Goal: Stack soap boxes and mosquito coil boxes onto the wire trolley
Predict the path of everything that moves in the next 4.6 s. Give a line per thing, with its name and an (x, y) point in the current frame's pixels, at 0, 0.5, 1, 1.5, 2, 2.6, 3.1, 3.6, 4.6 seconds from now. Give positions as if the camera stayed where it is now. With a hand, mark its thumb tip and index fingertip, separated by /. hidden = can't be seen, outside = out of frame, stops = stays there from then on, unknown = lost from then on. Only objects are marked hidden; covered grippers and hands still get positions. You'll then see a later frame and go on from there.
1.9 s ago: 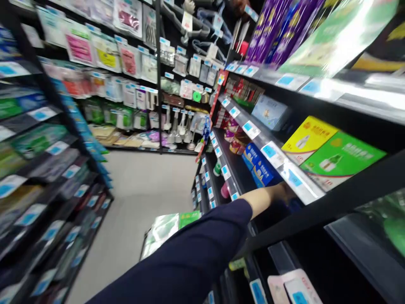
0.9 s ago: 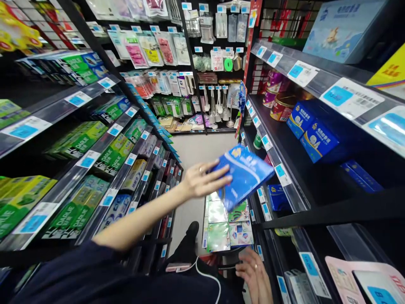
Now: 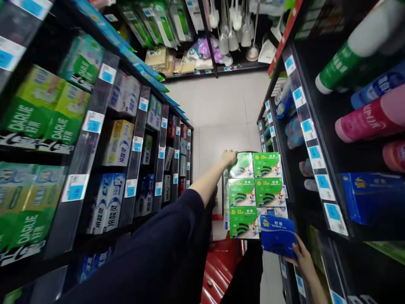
blue mosquito coil box: (278, 236) (276, 230) (274, 224) (276, 224) (273, 224) (274, 222) (271, 221) (270, 222) (273, 224)
left hand: (237, 157)/(238, 152) (235, 160)/(232, 152) (234, 226)/(233, 229) (232, 224)/(230, 218) (225, 174)/(222, 168) (230, 159)/(228, 153) (232, 197)/(229, 196) (232, 198)/(229, 196) (231, 218)/(229, 218)

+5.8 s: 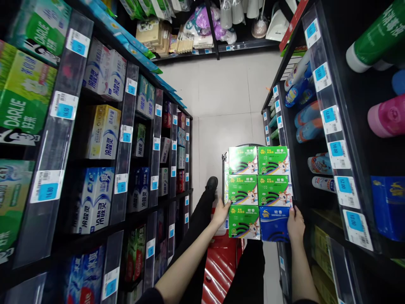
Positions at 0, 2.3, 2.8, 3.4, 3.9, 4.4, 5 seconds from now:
white soap box: hidden hidden outside outside outside (294, 236) (285, 223)
red plastic stool: (221, 269) (232, 267) (224, 236) (232, 220) stops
right hand: (293, 208)/(294, 205) (228, 271)/(224, 253) (221, 264)/(226, 249) outside outside (298, 267)/(293, 257) (294, 248)/(290, 237)

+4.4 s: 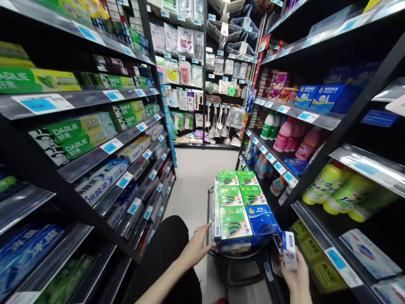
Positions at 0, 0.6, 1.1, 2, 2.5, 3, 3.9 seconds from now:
white soap box: (289, 251) (278, 245) (280, 244) (275, 242) (276, 242) (276, 242) (272, 242)
left hand: (214, 242)/(213, 223) (227, 243)/(221, 218) (224, 214)/(218, 204) (227, 215)/(220, 203) (225, 214)/(217, 204) (231, 221)/(221, 210) (230, 222)/(221, 211)
right hand: (293, 245)/(289, 246) (286, 238)/(281, 238) (287, 238)/(283, 237) (284, 237)/(281, 235) (287, 237)/(283, 236) (286, 237)/(283, 235) (283, 236)/(282, 234)

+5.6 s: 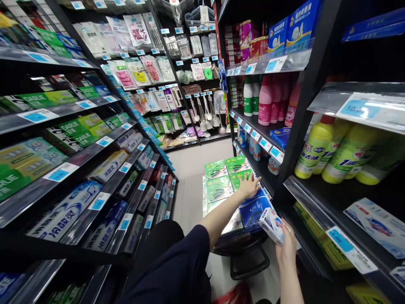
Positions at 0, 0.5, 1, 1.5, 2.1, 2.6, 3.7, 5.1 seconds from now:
white soap box: (272, 226) (257, 236) (240, 204) (262, 207) stops
white soap box: hidden hidden hidden hidden hidden (326, 243) (246, 178) (249, 187)
left hand: (261, 185)/(260, 177) (255, 263)/(253, 232) (233, 206)/(250, 223) (263, 218)/(252, 204) (261, 217)/(251, 202) (247, 290)/(256, 266) (224, 288)/(230, 270) (230, 290)/(235, 270)
right hand: (282, 222)/(282, 219) (296, 229)/(275, 218) (298, 231)/(285, 226) (304, 234)/(293, 228) (302, 233)/(292, 228) (320, 238)/(322, 230) (253, 177)/(257, 180) (253, 192)/(256, 177)

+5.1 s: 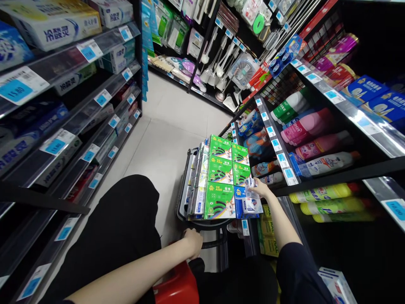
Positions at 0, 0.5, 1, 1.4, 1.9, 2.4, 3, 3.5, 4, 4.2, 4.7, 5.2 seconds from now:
white soap box: (337, 286) (337, 286) (337, 286) (337, 286) (341, 294) outside (281, 210) (238, 190) (234, 193) (236, 197) stops
right hand: (249, 190)/(254, 178) (244, 203)/(268, 197) (243, 205)/(264, 203) (253, 200)/(271, 201) (335, 295)/(343, 287) (335, 297)/(327, 279) (278, 207)/(271, 194) (233, 184)/(239, 178) (232, 208)/(232, 179) (234, 213)/(234, 183) (238, 215)/(238, 186) (240, 215)/(236, 185)

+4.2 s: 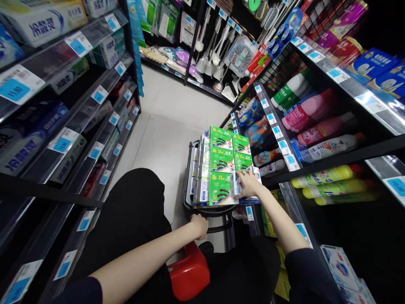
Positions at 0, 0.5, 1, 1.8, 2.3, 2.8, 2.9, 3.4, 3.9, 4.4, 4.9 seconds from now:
white soap box: (340, 268) (340, 268) (340, 268) (340, 268) (340, 268) (340, 268) (340, 268) (339, 263) (353, 264) (306, 195) (254, 162)
right hand: (237, 199)/(235, 172) (240, 201)/(238, 174) (242, 201)/(237, 173) (244, 203)/(239, 171) (264, 197)/(265, 186) (262, 195)/(260, 189) (262, 194)/(260, 189) (339, 243)/(355, 246) (353, 266)/(349, 249) (318, 195)/(288, 184) (255, 165)/(253, 158)

